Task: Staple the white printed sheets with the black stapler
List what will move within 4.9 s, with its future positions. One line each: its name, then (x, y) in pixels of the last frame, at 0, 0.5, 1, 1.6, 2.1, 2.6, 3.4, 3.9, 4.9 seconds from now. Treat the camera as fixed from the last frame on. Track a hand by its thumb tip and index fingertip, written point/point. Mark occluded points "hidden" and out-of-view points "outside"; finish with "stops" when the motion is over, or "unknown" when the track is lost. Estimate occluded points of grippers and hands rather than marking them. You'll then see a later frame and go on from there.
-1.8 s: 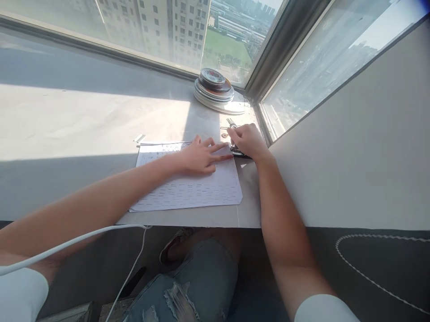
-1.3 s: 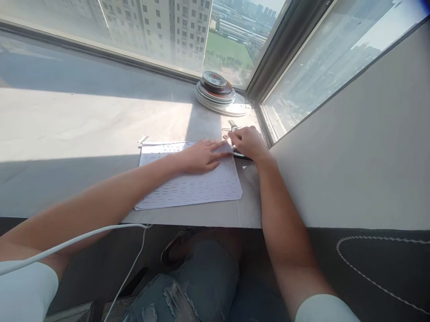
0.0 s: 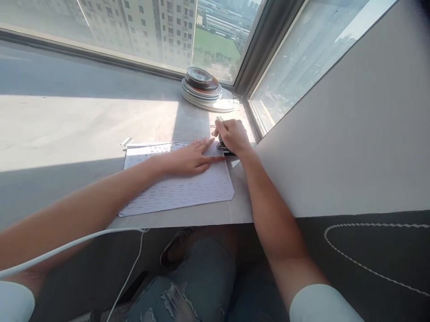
black stapler: (226, 148) (228, 152) (233, 148) (225, 147) (231, 142) (212, 148) (210, 147) (199, 151) (201, 151)
left hand: (208, 169)/(225, 157) (210, 169)/(227, 159) (211, 169)/(229, 160) (210, 169)/(225, 156) (209, 167)/(221, 150) (196, 138)/(204, 138) (196, 130)/(202, 128) (195, 125)/(201, 127) (189, 113)/(201, 131)
right hand: (212, 119)/(216, 136) (212, 128)/(215, 139) (209, 135)/(212, 143) (214, 123)/(217, 136) (226, 112)/(229, 131) (202, 124)/(201, 135) (200, 151)/(210, 147) (192, 160)/(191, 153) (210, 114)/(209, 139)

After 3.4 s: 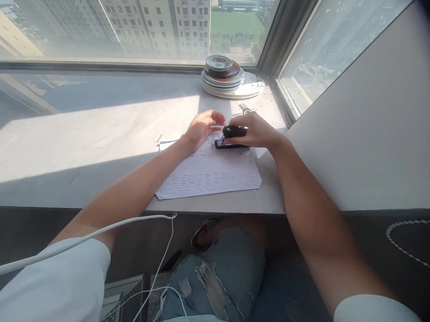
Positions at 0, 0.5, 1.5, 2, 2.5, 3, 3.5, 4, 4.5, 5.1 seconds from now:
black stapler: (233, 137) (223, 142) (225, 142) (225, 142) (225, 141) (231, 115) (229, 114) (239, 108) (213, 152) (217, 153)
strip of staples: hidden hidden hidden hidden hidden hidden hidden hidden (213, 116) (220, 125)
left hand: (218, 121)/(225, 118) (217, 116)/(223, 117) (211, 104)/(223, 122) (207, 102)/(222, 117) (208, 103)/(219, 118) (202, 108)/(211, 110) (206, 110)/(216, 112) (211, 119)/(215, 113) (221, 116)/(219, 124) (224, 123)/(220, 136)
right hand: (224, 141)/(234, 137) (215, 150)/(214, 144) (233, 102)/(231, 129) (230, 108)/(232, 132) (230, 121)/(225, 132) (229, 122)/(225, 111) (234, 119)/(218, 115) (237, 111)/(233, 103) (215, 161)/(210, 152) (221, 125)/(222, 127)

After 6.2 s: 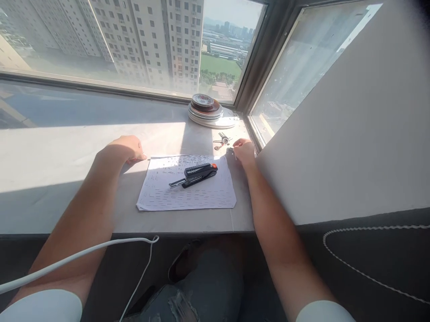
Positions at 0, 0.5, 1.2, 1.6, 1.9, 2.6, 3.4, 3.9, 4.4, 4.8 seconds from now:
black stapler: (199, 174) (199, 174) (208, 156) (206, 155) (206, 156) (206, 156) (197, 162) (193, 170) (193, 170) (199, 170)
strip of staples: hidden (169, 135) (188, 152) (187, 155) (187, 157) (187, 158) hidden hidden hidden hidden
right hand: (235, 150)/(233, 147) (207, 157)/(202, 150) (205, 159)/(207, 156) (204, 160)/(207, 156) (204, 160)/(207, 157) (203, 160)/(206, 157) (194, 167)/(196, 162) (222, 136)/(220, 145) (220, 128)/(221, 134) (199, 161)/(193, 161)

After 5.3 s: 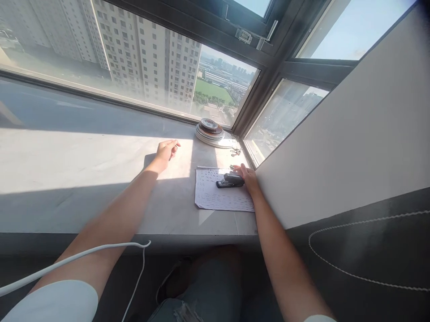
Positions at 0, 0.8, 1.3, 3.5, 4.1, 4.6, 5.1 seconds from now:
black stapler: (230, 181) (142, 180) (190, 179) (203, 181) stops
white printed sheets: (224, 190) (132, 198) (184, 190) (200, 195) stops
strip of staples: (233, 167) (188, 160) (157, 156) stops
left hand: (178, 141)/(179, 146) (107, 141)/(106, 143) (115, 147)/(115, 152) unknown
right hand: (242, 160)/(233, 168) (155, 157)/(150, 162) (203, 163)/(197, 166) unknown

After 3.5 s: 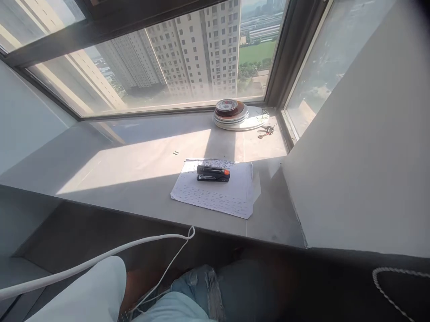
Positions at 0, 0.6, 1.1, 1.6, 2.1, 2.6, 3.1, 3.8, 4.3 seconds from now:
black stapler: (213, 174) (213, 174) (213, 174) (212, 171) (210, 182) (209, 180) (208, 173) (213, 169) (217, 167)
strip of staples: (176, 153) (176, 153) (176, 153) (176, 153) (180, 150) (185, 148) (189, 145) stops

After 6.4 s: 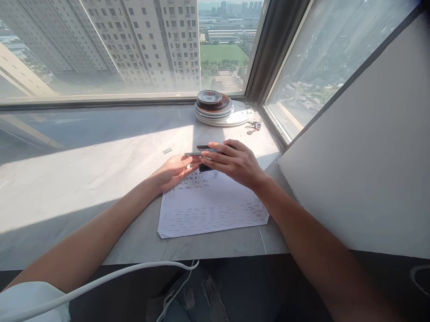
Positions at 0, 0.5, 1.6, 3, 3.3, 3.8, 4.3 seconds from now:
black stapler: (212, 157) (211, 187) (211, 184) (213, 170) (217, 166) stops
strip of staples: hidden (185, 163) (221, 149) (251, 146) stops
strip of staples: (167, 150) (167, 150) (167, 150) (188, 158) (193, 170) (196, 170) (196, 172)
left hand: (193, 157)/(198, 156) (187, 150)/(193, 152) (190, 155)/(195, 164) (186, 157)/(188, 154) (191, 168)/(196, 169) (193, 172)/(197, 171) (193, 174)/(199, 172)
right hand: (208, 170)/(199, 165) (213, 192)/(206, 182) (222, 146)/(219, 150) (213, 176)/(208, 168) (215, 172)/(212, 164) stops

